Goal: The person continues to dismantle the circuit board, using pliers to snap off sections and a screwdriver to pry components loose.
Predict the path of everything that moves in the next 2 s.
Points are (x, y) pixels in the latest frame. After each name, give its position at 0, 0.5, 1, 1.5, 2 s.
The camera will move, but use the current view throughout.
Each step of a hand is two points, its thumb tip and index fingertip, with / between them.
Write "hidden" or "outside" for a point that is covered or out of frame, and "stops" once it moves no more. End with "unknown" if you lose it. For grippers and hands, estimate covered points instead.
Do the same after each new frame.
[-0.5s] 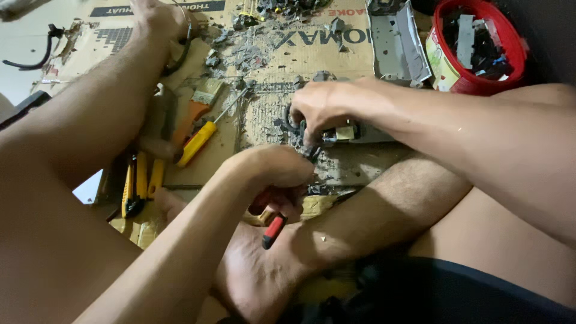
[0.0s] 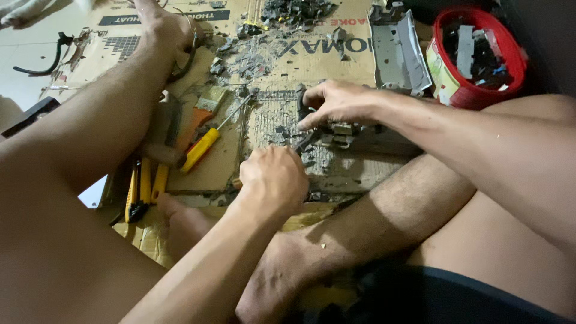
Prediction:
left hand: (293, 162)/(286, 178) (301, 155)/(297, 169) (303, 154)/(288, 153) (306, 153)/(299, 157) (310, 145)/(303, 158)
right hand: (303, 125)/(306, 112) (301, 128)/(297, 112) (298, 135)/(288, 117) (299, 138)/(289, 122) (300, 140)/(289, 123)

